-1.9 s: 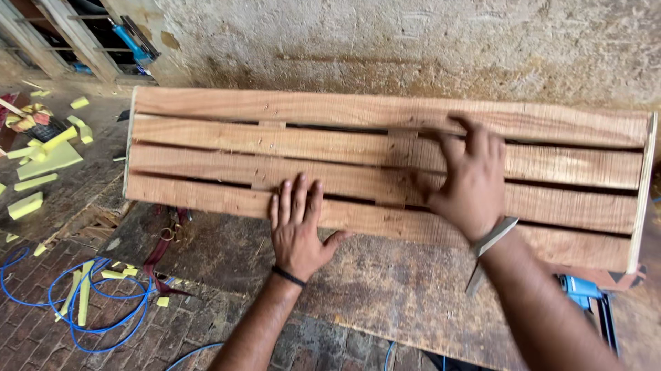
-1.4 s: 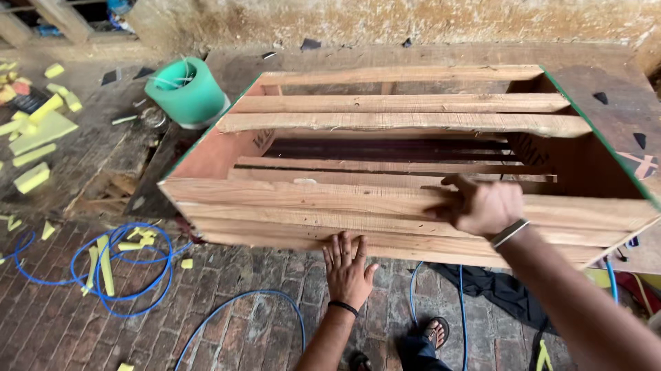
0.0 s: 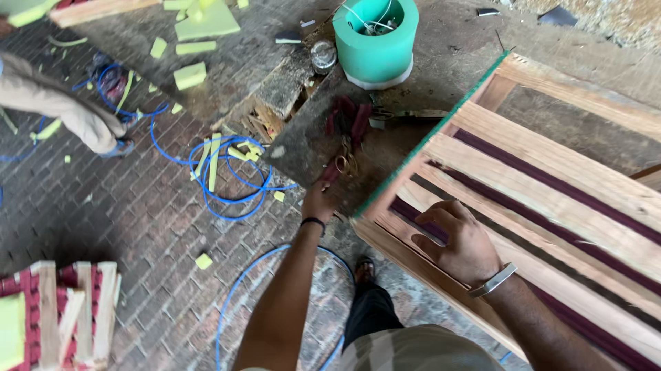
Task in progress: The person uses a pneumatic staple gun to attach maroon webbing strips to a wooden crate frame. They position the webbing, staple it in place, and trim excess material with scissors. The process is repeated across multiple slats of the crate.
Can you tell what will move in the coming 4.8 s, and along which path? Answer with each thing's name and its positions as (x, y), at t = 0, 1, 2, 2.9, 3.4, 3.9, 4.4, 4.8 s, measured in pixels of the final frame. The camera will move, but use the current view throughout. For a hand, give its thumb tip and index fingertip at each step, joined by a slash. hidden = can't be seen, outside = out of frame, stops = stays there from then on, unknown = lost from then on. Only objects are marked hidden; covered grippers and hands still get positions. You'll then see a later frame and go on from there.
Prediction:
long maroon webbing strip: (336, 165) (350, 167) (258, 154) (411, 250) outside outside outside outside
left hand: (330, 194)/(326, 182) (344, 175)/(346, 172) (220, 154)/(225, 160) (410, 252)/(419, 242) outside outside outside outside
right hand: (414, 240)/(420, 222) (355, 165)/(360, 160) (307, 134)/(300, 119) (431, 276)/(424, 243) outside outside outside outside

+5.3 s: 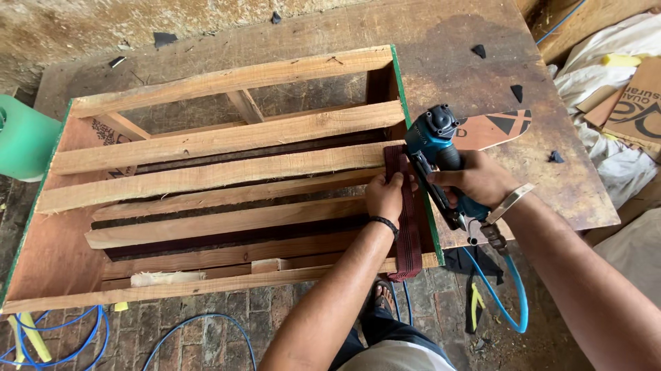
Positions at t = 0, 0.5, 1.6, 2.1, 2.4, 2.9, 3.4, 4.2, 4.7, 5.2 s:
blue pneumatic staple gun: (442, 160) (428, 153) (471, 289) (455, 252) (492, 306) (474, 306) (460, 304) (430, 202) (412, 183) (354, 161)
long maroon webbing strip: (407, 222) (407, 219) (403, 202) (401, 201) (411, 203) (412, 200) (415, 196) (366, 197) (383, 199) (358, 173)
left hand: (400, 173)/(406, 177) (403, 178)/(408, 181) (416, 256)/(420, 278) (423, 270)/(418, 287) (430, 266)/(421, 286) (435, 267)/(425, 285) (435, 265)/(432, 285) (315, 128)/(317, 134) (330, 126)/(335, 118) (336, 123)/(332, 121)
right hand: (432, 182)/(441, 182) (420, 174)/(426, 177) (445, 291)/(454, 265) (442, 266)/(446, 267) (473, 321)/(478, 324) (462, 321)/(464, 317) (451, 319)/(460, 317) (424, 220)/(428, 212) (407, 208)/(417, 209) (356, 180)/(364, 184)

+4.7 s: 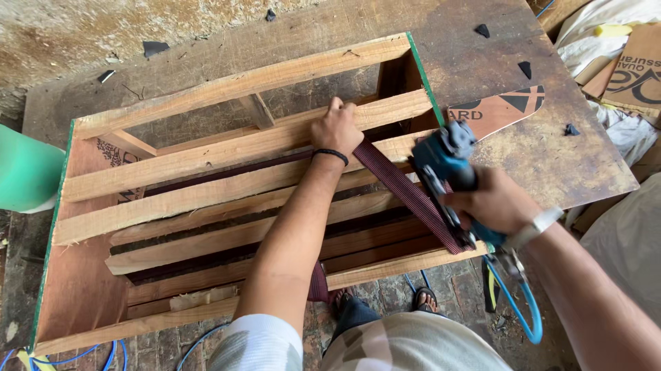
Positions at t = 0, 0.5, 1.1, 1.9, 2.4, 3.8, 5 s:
blue pneumatic staple gun: (452, 175) (394, 157) (468, 250) (434, 277) (419, 291) (412, 227) (377, 270)
long maroon webbing strip: (405, 194) (378, 170) (402, 172) (394, 180) (415, 173) (361, 211) (374, 189)
left hand: (343, 124)/(347, 115) (351, 120)/(347, 118) (367, 174)/(355, 150) (384, 266)/(395, 261) (400, 265)/(406, 267) (285, 132)/(287, 124) (266, 174)/(269, 172)
right hand: (444, 202)/(454, 202) (388, 178)/(396, 181) (447, 270)/(457, 270) (427, 302)/(433, 296) (408, 319)/(411, 311) (399, 251)/(411, 257) (362, 294)/(373, 295)

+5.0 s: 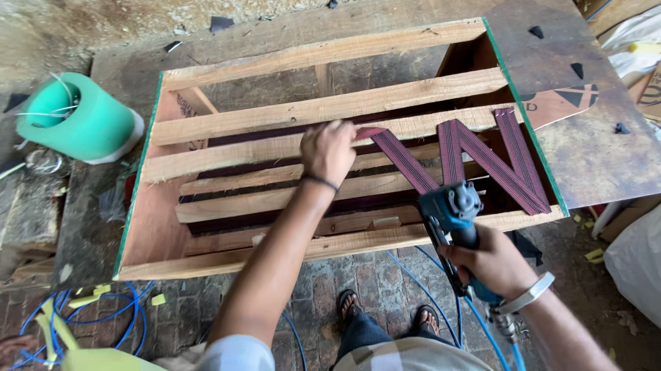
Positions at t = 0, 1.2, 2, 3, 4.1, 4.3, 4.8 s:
blue pneumatic staple gun: (458, 229) (441, 250) (461, 249) (425, 216) (358, 157) (363, 158) (433, 136)
long maroon webbing strip: (451, 160) (436, 165) (436, 171) (419, 174) (470, 164) (473, 169) (430, 182)
left hand: (345, 138)/(348, 136) (379, 281)/(381, 251) (379, 282)/(385, 253) (273, 96)/(276, 102) (301, 97)/(300, 112) (304, 97)/(303, 113) (309, 110)/(309, 120)
right hand: (441, 250)/(450, 253) (429, 285)/(435, 281) (433, 284)/(450, 290) (417, 245)/(429, 242) (313, 172)/(320, 173) (320, 173)/(329, 174) (414, 159)/(421, 119)

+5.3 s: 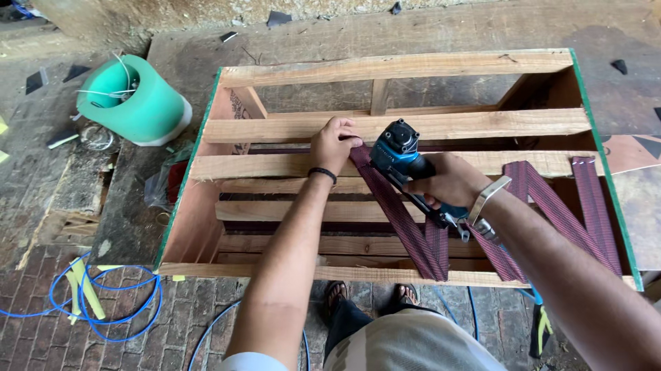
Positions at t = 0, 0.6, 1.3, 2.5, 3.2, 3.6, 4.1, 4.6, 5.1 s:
blue pneumatic staple gun: (405, 165) (462, 130) (453, 151) stops
long maroon webbing strip: (485, 235) (479, 212) (445, 199) (445, 199) (438, 236) (435, 232) (432, 223) (440, 223) (447, 204)
large brass-handled scissors: hidden hidden hidden (126, 140) (428, 190) (438, 192) (421, 173) (426, 178) (418, 177)
left hand: (360, 141)/(353, 125) (364, 139)/(357, 127) (171, 236)/(164, 230) (171, 170)/(161, 158) (354, 148)/(339, 144) (364, 153)/(357, 149) (358, 151)/(350, 145) (361, 153)/(354, 142) (361, 143)/(352, 132)
right hand: (409, 190)/(414, 188) (456, 167)/(465, 126) (281, 224)/(275, 204) (179, 197)/(179, 180) (435, 227)/(443, 225) (463, 227)/(471, 207) (442, 195)/(459, 193) (447, 203)/(460, 187) (436, 201)/(460, 195)

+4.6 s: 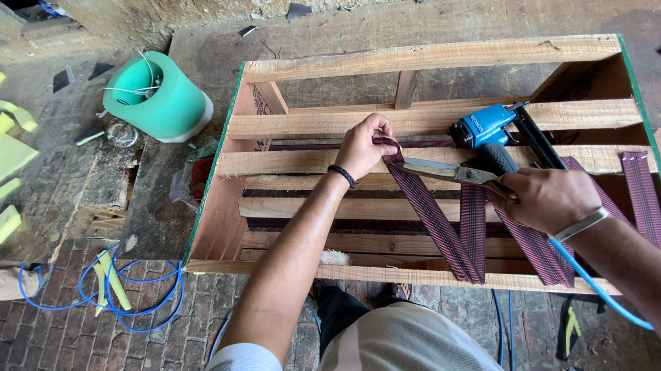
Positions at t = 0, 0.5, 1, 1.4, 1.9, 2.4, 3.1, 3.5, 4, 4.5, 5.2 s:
long maroon webbing strip: (473, 222) (483, 202) stops
large brass-handled scissors: (467, 175) (457, 175) (284, 183) (139, 200) (153, 158) (167, 192) (167, 192) (167, 192) hidden hidden hidden
small maroon webbing offcut: hidden (389, 138) (203, 193) (163, 237) (163, 237) (163, 237) (163, 237) (163, 237) hidden hidden hidden
plastic bag with webbing roll: (194, 175) (194, 175) (194, 175) (194, 175) (194, 175) (166, 136) (287, 190) (299, 172) (521, 239) (501, 241) (500, 238)
left hand: (394, 146)/(387, 134) (394, 136)/(386, 124) (202, 188)/(204, 197) (171, 190)/(177, 187) (185, 169)/(171, 168) (160, 131)/(159, 134) (323, 212)/(302, 184) (307, 162)/(299, 145) (524, 198)/(506, 186) (547, 239)/(541, 218) (532, 301)/(557, 286)
right hand: (488, 203)/(502, 185) (476, 201)/(502, 195) (312, 215)/(325, 209) (160, 219)/(159, 201) (185, 227)/(184, 203) (163, 191)/(176, 170) (328, 190)/(324, 198) (360, 153)/(343, 170) (614, 292)/(593, 273) (572, 314)/(554, 311) (531, 310)/(570, 301)

